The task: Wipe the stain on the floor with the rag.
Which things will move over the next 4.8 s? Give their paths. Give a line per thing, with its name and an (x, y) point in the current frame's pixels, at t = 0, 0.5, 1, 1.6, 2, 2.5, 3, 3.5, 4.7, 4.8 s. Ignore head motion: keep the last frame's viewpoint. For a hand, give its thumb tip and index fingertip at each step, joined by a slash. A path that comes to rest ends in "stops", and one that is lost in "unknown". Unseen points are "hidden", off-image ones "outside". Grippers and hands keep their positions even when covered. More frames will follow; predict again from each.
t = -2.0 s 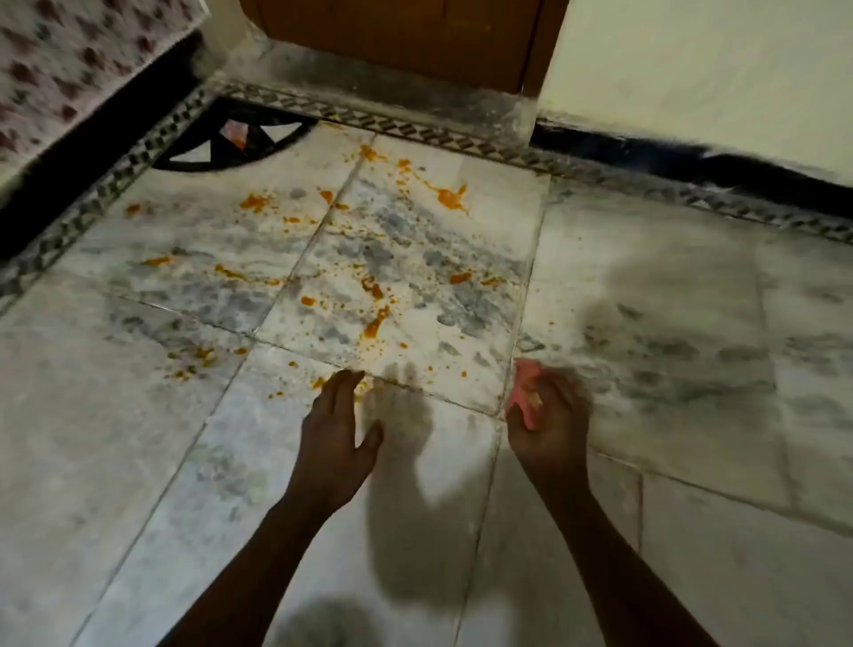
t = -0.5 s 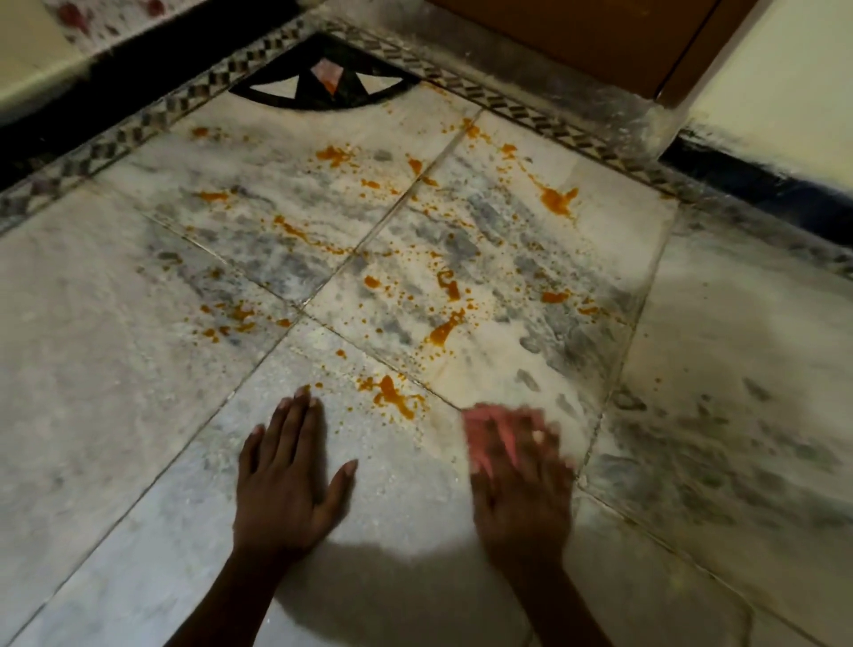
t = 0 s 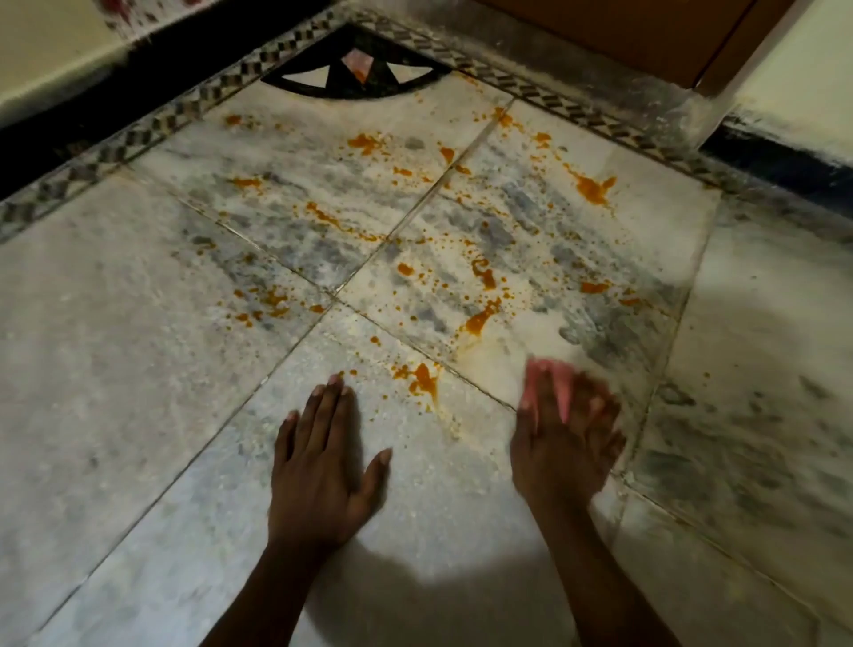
pink rag: (550, 391) (508, 356) (420, 330) (356, 424) (389, 396) (374, 418) (322, 418) (288, 351) (218, 267) (196, 325)
left hand: (381, 451)/(344, 390) (293, 419)/(253, 375) (247, 405)/(204, 376) (245, 405)/(202, 375) (246, 405)/(203, 377) (245, 407)/(203, 380) (169, 377)/(140, 345) (148, 373)/(127, 339) (149, 372)/(124, 338) (147, 373)/(120, 340)
right hand: (534, 407)/(573, 368) (471, 369)/(497, 332) (390, 355)/(400, 314) (342, 473)/(323, 427) (368, 426)/(363, 382) (356, 453)/(341, 405) (314, 464)/(286, 425) (288, 383)/(262, 347) (200, 296)/(193, 253) (186, 366)/(158, 323)

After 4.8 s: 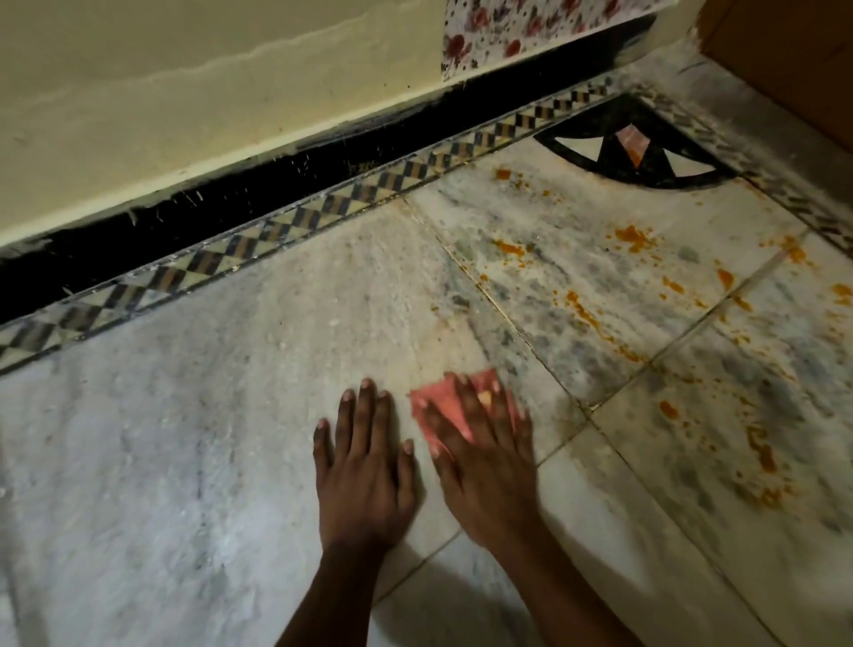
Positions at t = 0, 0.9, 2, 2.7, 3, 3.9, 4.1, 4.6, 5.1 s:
pink rag: (460, 410) (446, 301) (448, 362) (435, 226) (402, 254) (358, 229) (454, 197) (450, 189) (447, 184)
left hand: (403, 444)/(381, 394) (402, 442)/(377, 393) (352, 323)/(331, 289) (349, 317)/(331, 284) stops
right hand: (437, 447)/(428, 396) (425, 326)/(419, 286) (436, 391)/(420, 354) (405, 245)/(414, 212) (398, 282)/(379, 250) (355, 259)/(337, 225) (435, 211)/(449, 187) (428, 205)/(446, 177) (421, 199)/(439, 173)

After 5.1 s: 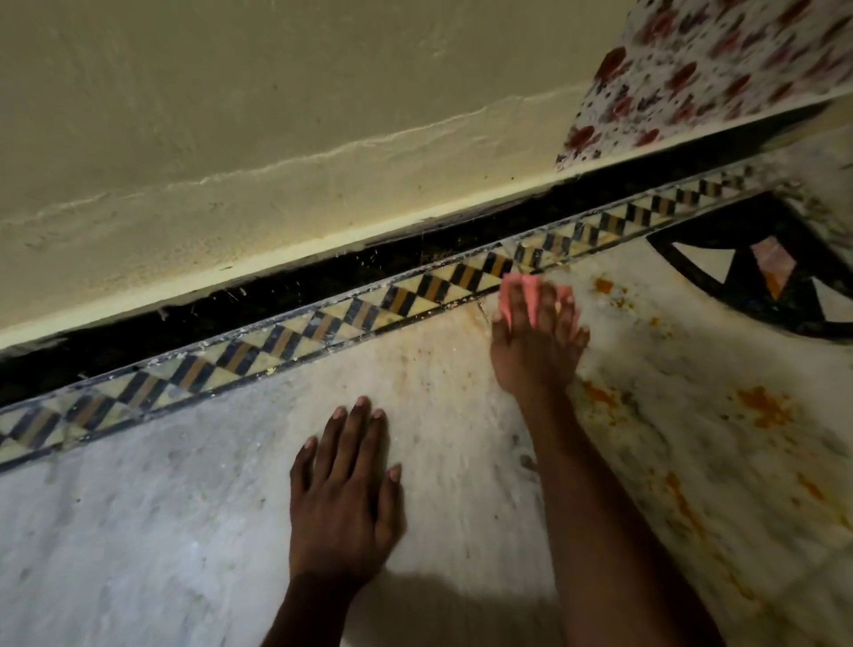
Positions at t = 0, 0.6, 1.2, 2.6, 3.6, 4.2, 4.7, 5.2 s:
pink rag: (534, 300) (538, 274) (524, 374) (622, 502) (713, 579) (737, 614) (798, 635) outside
left hand: (390, 469)/(375, 413) (390, 469)/(376, 412) (393, 470)/(376, 413) (510, 586)/(481, 503) (506, 572)/(477, 502) (512, 574)/(482, 500) (522, 588)/(488, 506) outside
right hand: (500, 314)/(527, 281) (497, 285)/(521, 250) (499, 402)/(501, 354) (595, 532)/(595, 478) (692, 610)/(684, 545) (713, 641)/(705, 575) outside/(759, 584) outside/(727, 599)

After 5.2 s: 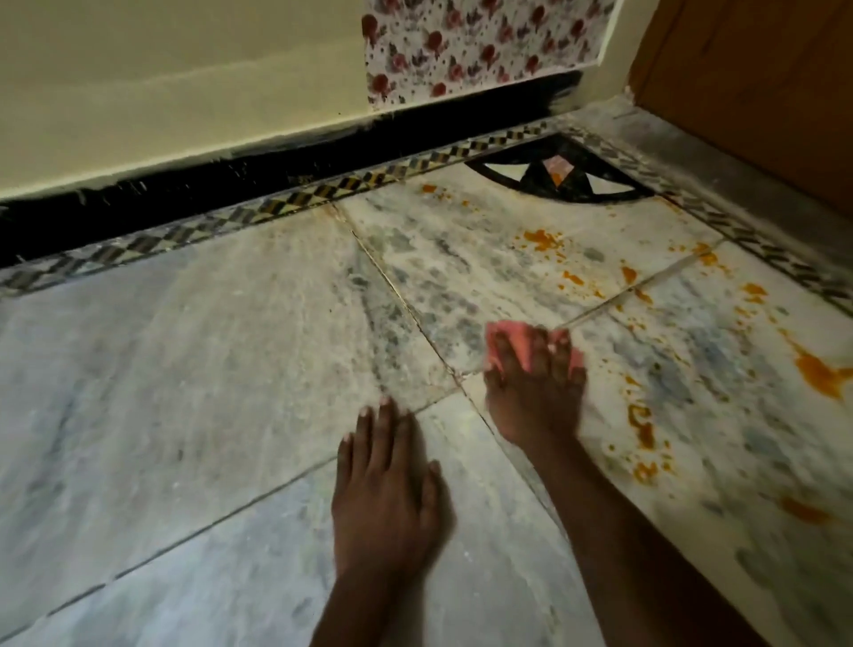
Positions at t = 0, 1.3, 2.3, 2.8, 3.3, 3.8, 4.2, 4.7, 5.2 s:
pink rag: (528, 351) (633, 431) outside outside outside outside outside outside outside
left hand: (431, 464)/(408, 415) (553, 585)/(510, 498) outside/(636, 603) outside/(759, 633) outside/(764, 639) outside/(742, 598) outside/(716, 560) outside/(726, 563) outside/(717, 556)
right hand: (491, 369)/(497, 334) (593, 457)/(593, 408) outside outside outside outside outside outside outside

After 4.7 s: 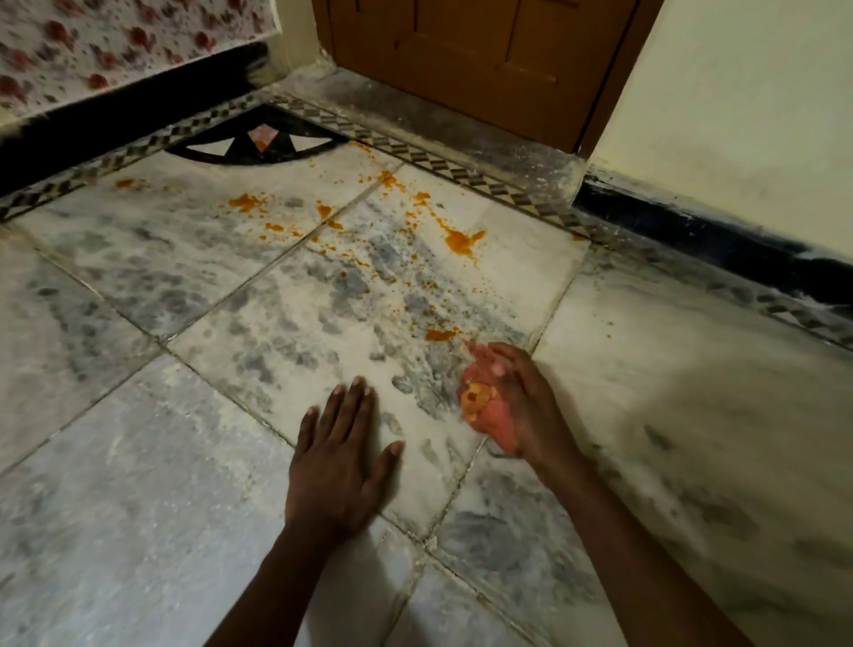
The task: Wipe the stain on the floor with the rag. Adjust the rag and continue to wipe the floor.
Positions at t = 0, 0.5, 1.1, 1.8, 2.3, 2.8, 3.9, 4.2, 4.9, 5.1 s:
pink rag: (488, 398) (528, 388) (493, 352) (440, 299) (420, 307) (427, 326) (439, 318) (447, 327) (434, 273) (454, 284)
left hand: (394, 440)/(369, 386) (389, 428)/(366, 385) (341, 371)/(321, 342) (337, 373)/(320, 341) (338, 371)/(320, 340) (339, 371)/(320, 342) (264, 293)/(247, 278) (264, 290)/(248, 275) (411, 309)/(414, 285) (410, 295)/(424, 294)
right hand: (491, 361)/(482, 349) (531, 411)/(543, 388) (478, 370)/(498, 335) (411, 316)/(421, 285) (398, 334)/(399, 300) (406, 357)/(404, 319) (448, 308)/(462, 290) (465, 309)/(478, 307) (430, 245)/(445, 240) (454, 244)/(456, 258)

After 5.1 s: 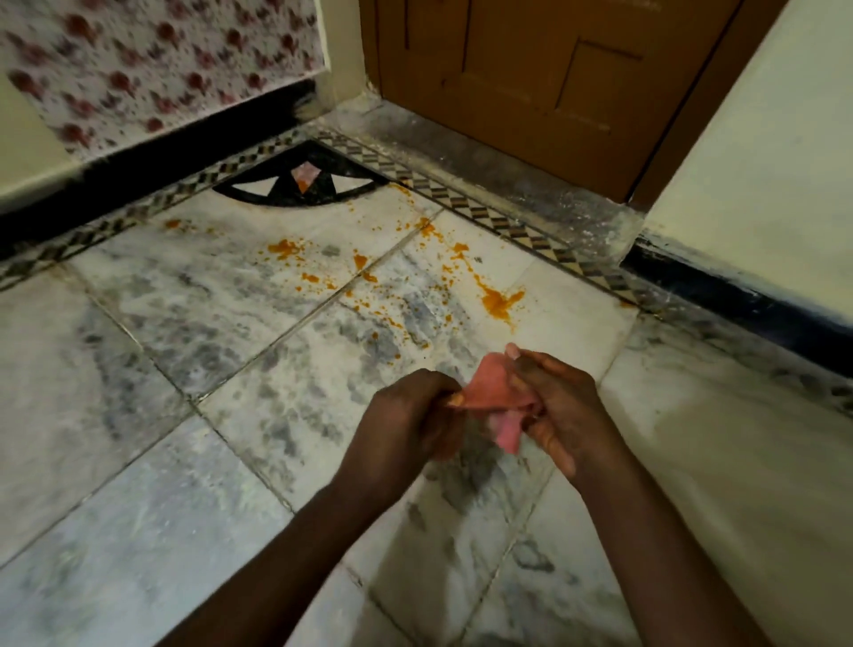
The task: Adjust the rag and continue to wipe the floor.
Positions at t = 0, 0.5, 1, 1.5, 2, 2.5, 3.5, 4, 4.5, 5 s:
pink rag: (493, 396) (485, 419) (431, 366) (416, 360) (404, 314) (340, 310) (331, 307) (323, 283) (317, 280) (296, 256)
left hand: (445, 409)/(460, 405) (454, 425)/(470, 399) (410, 435)/(430, 395) (304, 359)/(293, 333) (282, 343)/(257, 327) (281, 339)/(255, 327) (277, 341)/(255, 321) (273, 342)/(262, 321) (180, 295)/(159, 283) (172, 292)/(140, 286)
right hand: (496, 354)/(496, 360) (495, 389)/(475, 396) (468, 400)/(457, 367) (394, 366)/(430, 337) (390, 318)/(421, 291) (325, 321)/(346, 285) (323, 319)/(334, 284) (313, 296)/(327, 266) (309, 286)/(328, 260) (272, 263)/(307, 238)

